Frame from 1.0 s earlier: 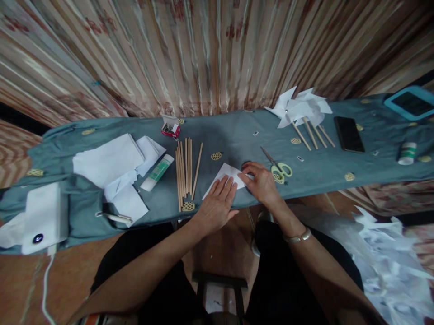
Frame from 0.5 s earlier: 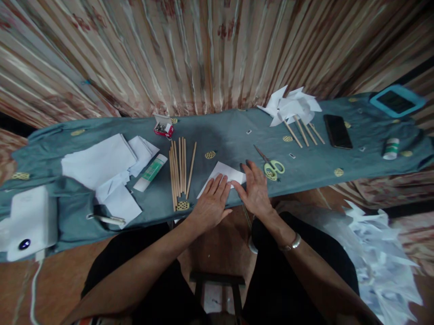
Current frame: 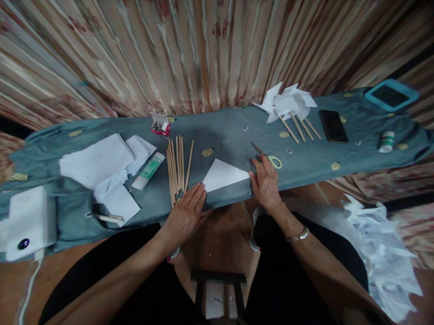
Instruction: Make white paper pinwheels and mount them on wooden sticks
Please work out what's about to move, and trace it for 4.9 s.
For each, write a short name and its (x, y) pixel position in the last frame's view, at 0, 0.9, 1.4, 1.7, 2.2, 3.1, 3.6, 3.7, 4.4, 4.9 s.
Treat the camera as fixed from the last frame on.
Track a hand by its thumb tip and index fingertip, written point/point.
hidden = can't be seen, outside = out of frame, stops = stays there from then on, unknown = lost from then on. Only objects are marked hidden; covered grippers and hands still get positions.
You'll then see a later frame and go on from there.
square white paper sheet: (223, 176) (220, 180) (229, 176) (232, 171) (220, 162) (194, 135) (205, 139) (206, 140) (207, 140) (211, 143)
green-handled scissors: (266, 158) (266, 158) (266, 158) (266, 158) (262, 159) (242, 174) (241, 181) stops
wooden stick: (189, 167) (196, 167) (182, 153) stops
left hand: (203, 213)/(206, 193) (201, 201)/(200, 187) (212, 177)/(211, 167) (223, 180)/(222, 180) (211, 165)/(207, 160) (188, 143)/(184, 141) (199, 147)/(195, 145) (200, 148)/(196, 145) (201, 148)/(197, 146) (203, 151)/(200, 149)
right hand: (250, 172)/(250, 160) (238, 177)/(237, 177) (248, 168)/(248, 167) (250, 165)/(248, 163) (263, 167)/(266, 160) (246, 180)/(236, 175) (244, 191)/(233, 184) (244, 191)/(232, 183) (241, 194)/(233, 184) (241, 194)/(233, 184)

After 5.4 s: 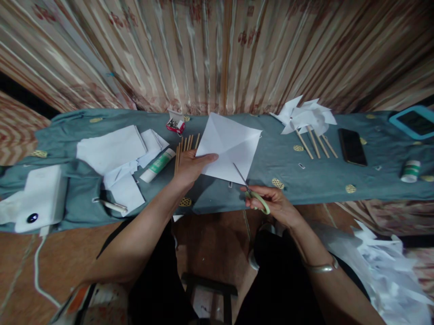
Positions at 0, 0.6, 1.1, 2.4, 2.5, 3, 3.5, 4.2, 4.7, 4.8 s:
square white paper sheet: (228, 149) (231, 152) (232, 153) (225, 148) (226, 148) (245, 184) (250, 173) (251, 163) (240, 147) (234, 141)
green-handled scissors: (250, 190) (250, 190) (250, 190) (266, 196) (278, 192) (285, 171) (288, 169) (286, 168) (278, 175) (273, 182)
left hand: (219, 156)/(215, 151) (221, 159)/(217, 155) (223, 161)/(218, 158) (218, 156)/(213, 151) (218, 156)/(214, 153) (234, 183)/(230, 182) (235, 166)/(231, 155) (241, 175)/(237, 172) (230, 159)/(225, 156) (225, 154)/(220, 151)
right hand: (248, 203)/(242, 190) (248, 202)/(242, 191) (249, 202)/(244, 192) (271, 211)/(256, 199) (282, 203)/(267, 192) (271, 185)/(275, 164) (271, 181)/(274, 171) (266, 178)/(270, 169) (265, 182)/(262, 174) (265, 189)/(259, 180)

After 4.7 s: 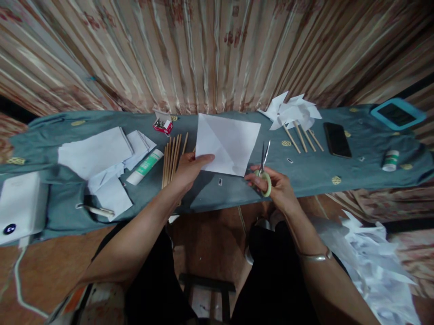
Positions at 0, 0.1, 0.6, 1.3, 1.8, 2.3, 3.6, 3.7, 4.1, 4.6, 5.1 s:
square white paper sheet: (226, 145) (219, 140) (221, 142) (222, 143) (225, 146) (227, 148) (231, 152) stops
green-handled scissors: (262, 172) (258, 178) (252, 188) (251, 187) (251, 186) stops
left hand: (216, 157)/(212, 155) (211, 152)/(207, 150) (211, 154)/(207, 152) (212, 155)/(208, 153) (214, 157)/(210, 156) (215, 159)/(212, 158) (218, 164)/(216, 163) stops
right hand: (251, 179)/(250, 171) (251, 186)/(246, 177) (248, 200)/(240, 192) (247, 201)/(241, 192) (247, 201)/(241, 191) (246, 200)/(241, 191) stops

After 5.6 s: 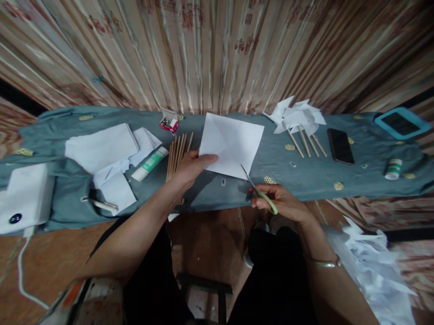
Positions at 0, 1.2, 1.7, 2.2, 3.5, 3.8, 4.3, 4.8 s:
square white paper sheet: (230, 146) (249, 160) (241, 155) (234, 151) (231, 143) (224, 136) (223, 136) (231, 142)
green-handled scissors: (256, 190) (297, 163) (285, 165) (268, 175) (262, 183) (258, 191) stops
left hand: (218, 158)/(215, 157) (233, 167)/(232, 166) (235, 173)/(231, 174) (224, 161)/(221, 160) (219, 155)/(215, 153) (213, 150)/(210, 146) (213, 150)/(210, 147) (220, 154)/(215, 152)
right hand: (252, 204)/(247, 197) (274, 169)/(279, 164) (264, 169)/(269, 164) (250, 181)/(255, 174) (254, 193)/(249, 183) (255, 200)/(245, 195) stops

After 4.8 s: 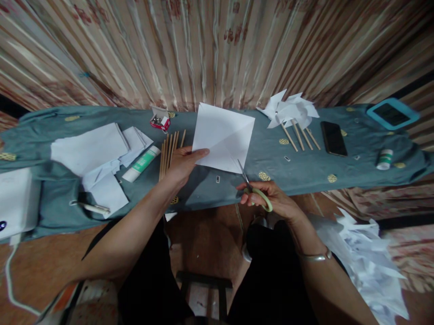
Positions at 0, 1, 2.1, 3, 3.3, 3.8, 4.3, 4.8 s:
square white paper sheet: (222, 138) (225, 142) (230, 150) stops
left hand: (212, 151)/(208, 149) (214, 155)/(211, 154) (218, 161)/(214, 160) stops

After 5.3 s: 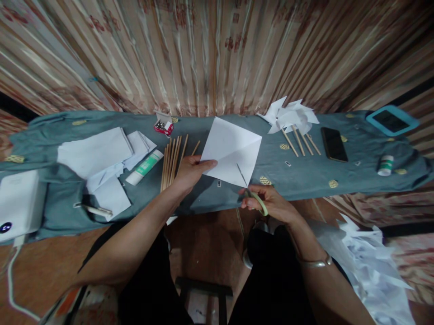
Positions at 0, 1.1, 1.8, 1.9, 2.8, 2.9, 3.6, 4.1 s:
square white paper sheet: (231, 152) (241, 172) (248, 169) (251, 164) (233, 159) (232, 156) (227, 154) (218, 148)
green-handled scissors: (250, 190) (283, 162) (296, 160) (299, 160) (281, 162) (277, 163) (268, 175) (265, 195)
left hand: (218, 163)/(214, 163) (228, 178)/(226, 177) (225, 174)/(222, 176) (224, 171)/(220, 174) (230, 175)/(225, 167) (227, 172)/(222, 164) (222, 166)/(219, 157) (212, 159)/(211, 151)
right hand: (242, 204)/(239, 199) (266, 163)/(270, 161) (276, 162)/(281, 158) (277, 161)/(283, 158) (261, 165)/(265, 160) (258, 168)/(262, 162) (259, 179)/(254, 175) (265, 203)/(250, 199)

